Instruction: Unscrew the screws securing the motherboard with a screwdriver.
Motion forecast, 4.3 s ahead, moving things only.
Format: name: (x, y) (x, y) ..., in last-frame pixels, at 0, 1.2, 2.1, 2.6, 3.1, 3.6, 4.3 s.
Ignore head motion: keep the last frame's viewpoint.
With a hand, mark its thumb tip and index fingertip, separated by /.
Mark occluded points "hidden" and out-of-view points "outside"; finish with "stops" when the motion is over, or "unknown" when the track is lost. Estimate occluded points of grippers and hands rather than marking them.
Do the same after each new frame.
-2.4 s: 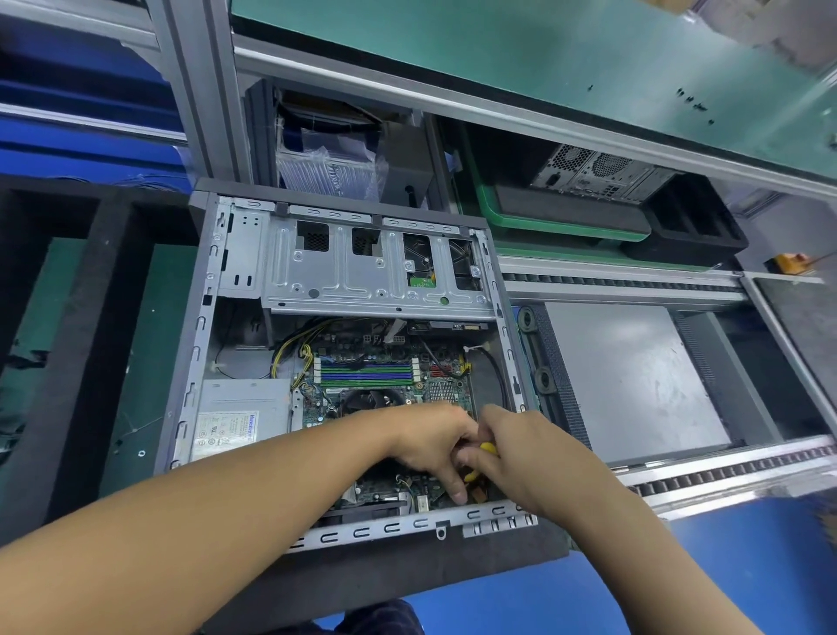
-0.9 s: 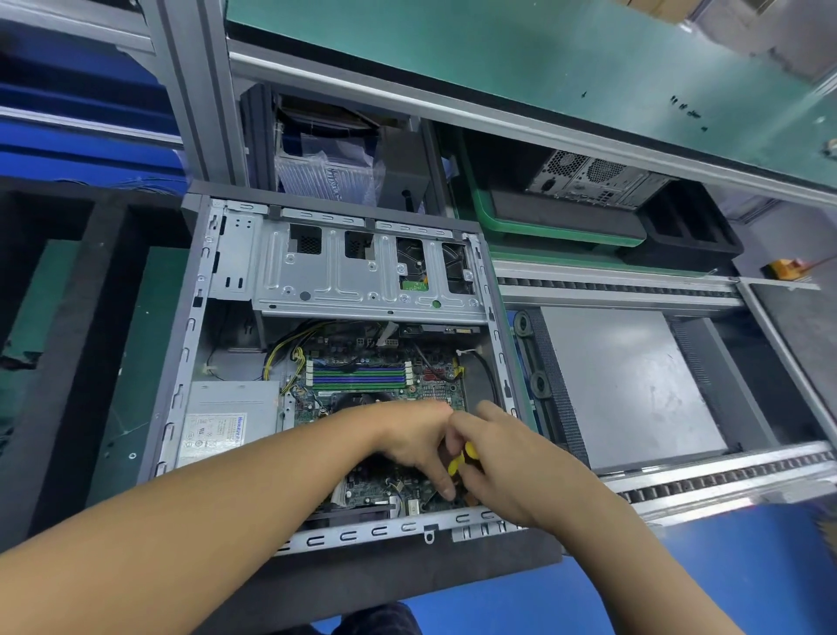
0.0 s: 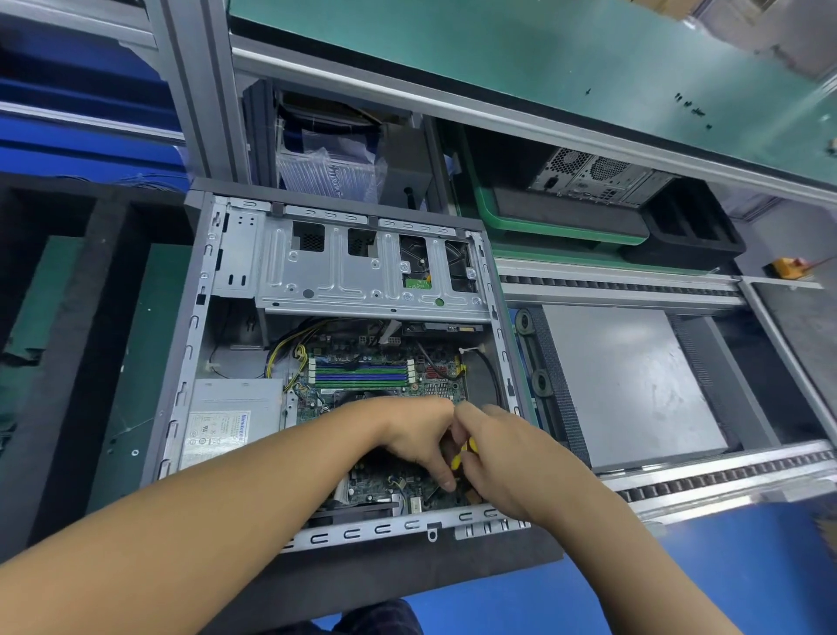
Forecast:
yellow and black screwdriver: (462, 456) (460, 457) (457, 461) (493, 409) (501, 357) (270, 268) (134, 337)
left hand: (454, 490)/(452, 462) (453, 487)/(447, 461) (451, 495)/(455, 454) (441, 482)/(457, 434) (446, 399)/(450, 406) (124, 305)/(156, 318) (71, 417)/(104, 431)
right hand: (463, 448)/(461, 438) (461, 447)/(456, 433) (452, 436)/(465, 430) (507, 359)/(515, 384) (530, 309)/(534, 344) (305, 191)/(329, 253) (148, 255)/(171, 298)

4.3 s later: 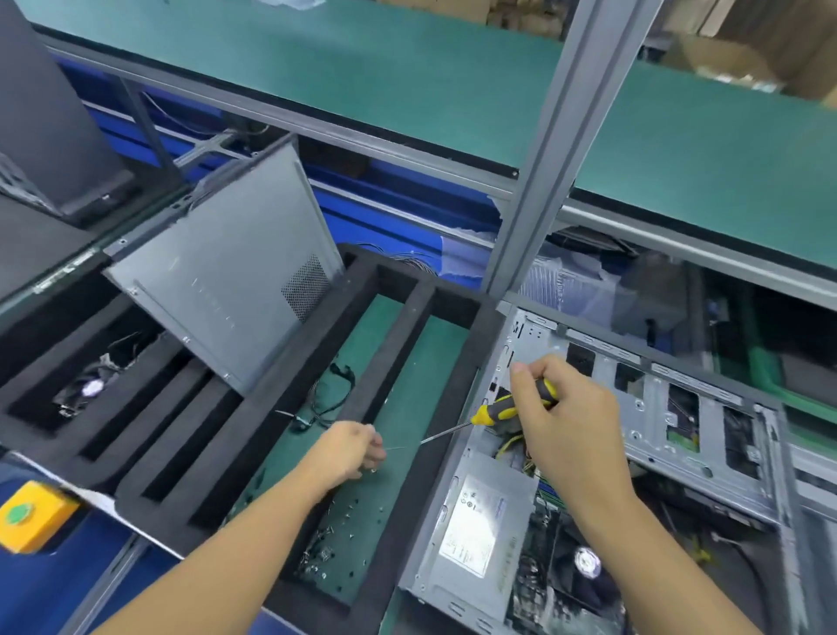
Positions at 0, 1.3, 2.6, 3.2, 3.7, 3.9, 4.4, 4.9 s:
yellow and black screwdriver: (483, 416) outside outside outside outside outside stops
left hand: (368, 431)/(380, 451) outside outside outside outside outside outside outside
right hand: (513, 365)/(513, 398) outside outside outside outside outside outside outside

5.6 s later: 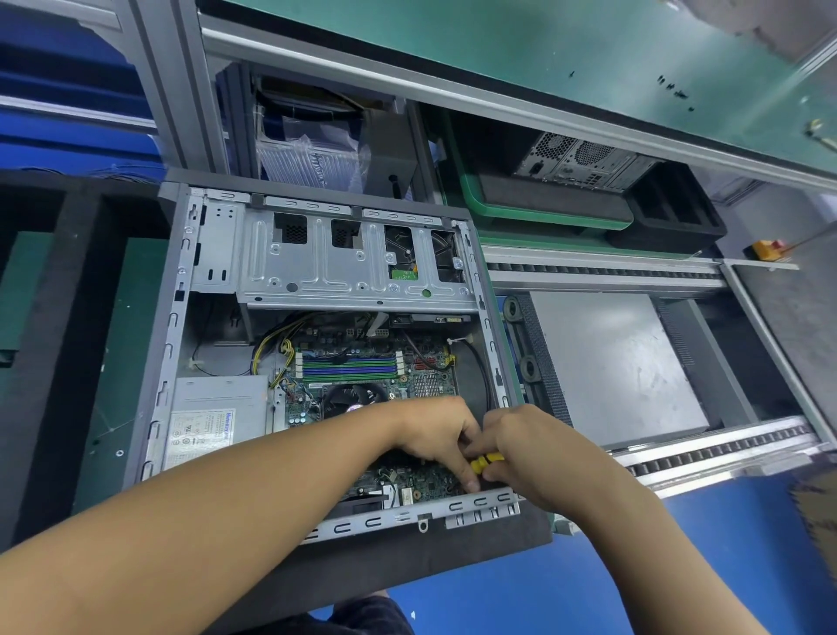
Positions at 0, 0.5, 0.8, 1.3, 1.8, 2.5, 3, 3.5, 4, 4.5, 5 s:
yellow and black screwdriver: (480, 463) (485, 461) (484, 458) (486, 459) (484, 453) (484, 448) (494, 443) (482, 454) (477, 453) (474, 451) (485, 449)
left hand: (477, 485)/(467, 467) (483, 483)/(485, 462) (471, 481)/(474, 465) (470, 481)/(469, 465) (475, 481)/(470, 455) (476, 474)/(463, 446) (476, 470)/(467, 455) (471, 477)/(470, 450) (471, 480)/(469, 447) (472, 478)/(462, 447) (471, 471)/(470, 445)
right hand: (477, 469)/(453, 454) (480, 434)/(509, 445) (501, 453)/(496, 445) (481, 444)/(481, 442) (474, 434)/(500, 432) (472, 429)/(501, 429) (465, 445)/(479, 439) (480, 444)/(474, 436) (473, 436)/(479, 430) (473, 425)/(502, 432) (469, 437)/(485, 432)

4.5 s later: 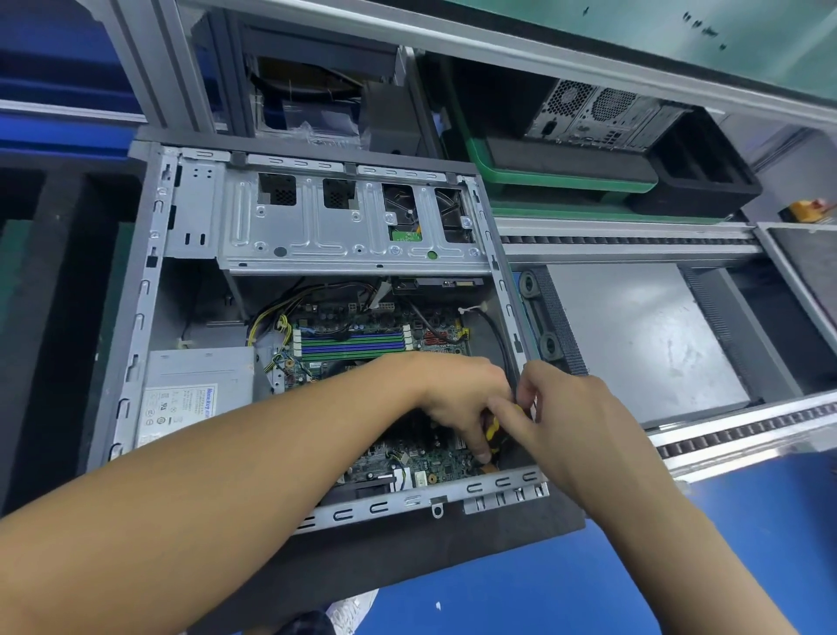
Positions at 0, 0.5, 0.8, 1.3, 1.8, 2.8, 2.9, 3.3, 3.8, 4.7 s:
yellow and black screwdriver: (493, 426) (506, 422) (504, 427) (501, 425) (498, 426) (505, 417) (503, 416) (500, 424) (500, 407) (499, 411)
left hand: (492, 458)/(480, 424) (491, 449)/(489, 422) (493, 454)/(487, 422) (492, 453)/(485, 422) (494, 454)/(487, 420) (493, 457)/(495, 419) (492, 453)/(488, 421) (491, 453)/(487, 421) (485, 443)/(485, 418) (480, 440)/(479, 422)
right hand: (491, 396)/(524, 403) (486, 409)/(505, 403) (498, 409)/(503, 399) (490, 390)/(511, 393) (484, 384)/(517, 390) (488, 387)/(512, 386) (495, 393)/(510, 387) (478, 390)/(516, 389) (471, 396)/(495, 382) (491, 393)/(500, 390)

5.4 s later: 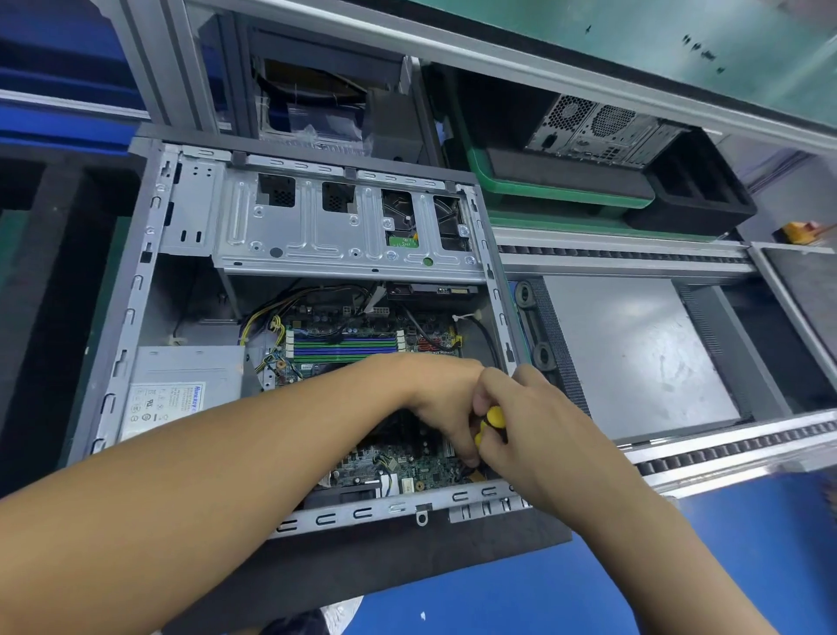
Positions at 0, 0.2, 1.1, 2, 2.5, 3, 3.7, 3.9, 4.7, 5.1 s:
yellow and black screwdriver: (488, 427) (486, 425) (488, 420) (479, 423) (505, 388) (501, 373) (471, 306) (332, 296) outside outside
left hand: (469, 447)/(463, 427) (479, 455)/(477, 435) (468, 461)/(472, 436) (427, 404)/(445, 414) (445, 456)/(457, 429) (451, 429)/(438, 429) (356, 317)/(367, 328) (244, 328)/(240, 321) outside/(21, 497) (10, 467)/(59, 470)
right hand: (484, 419)/(480, 405) (463, 399)/(489, 395) (472, 416)/(485, 407) (479, 392)/(486, 401) (528, 346)/(522, 357) (526, 338)/(524, 350) (472, 319)/(520, 334) (353, 328)/(388, 332) outside outside

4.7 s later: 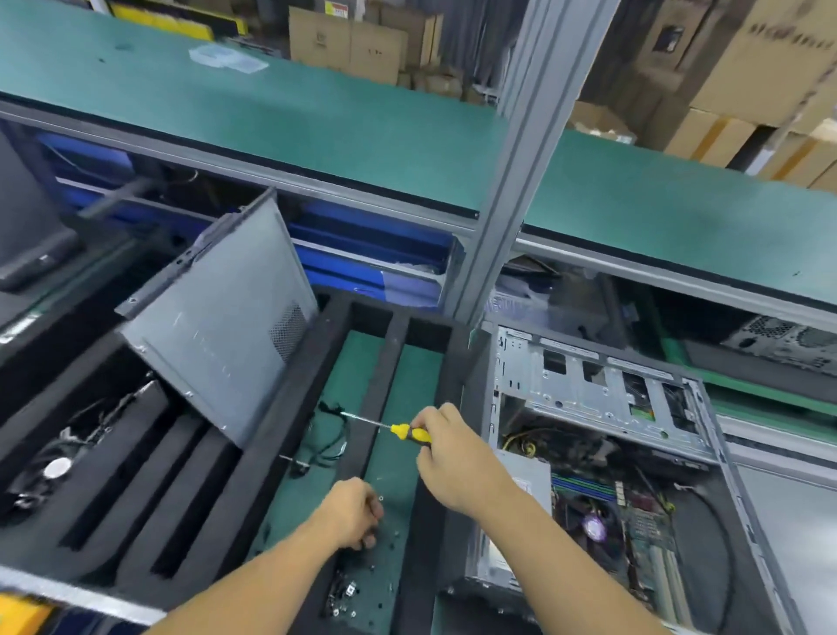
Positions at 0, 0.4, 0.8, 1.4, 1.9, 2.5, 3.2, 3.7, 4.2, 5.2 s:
yellow and black screwdriver: (396, 429) (405, 436) (470, 418) (655, 489) (727, 470) (720, 507) (694, 503) stops
left hand: (364, 518)/(379, 522) (367, 499)/(385, 512) (416, 410)/(428, 421) (548, 467)/(545, 466) (618, 496)/(620, 493) (629, 523)/(638, 508) (645, 487)/(653, 505) (634, 497)/(657, 500) (633, 497)/(669, 499) (634, 500)/(677, 501)
right hand: (426, 442)/(416, 431) (423, 443)/(424, 438) (481, 438)/(486, 425) (673, 514)/(666, 506) (729, 479)/(736, 471) (716, 494)/(705, 481) (718, 504)/(699, 490) stops

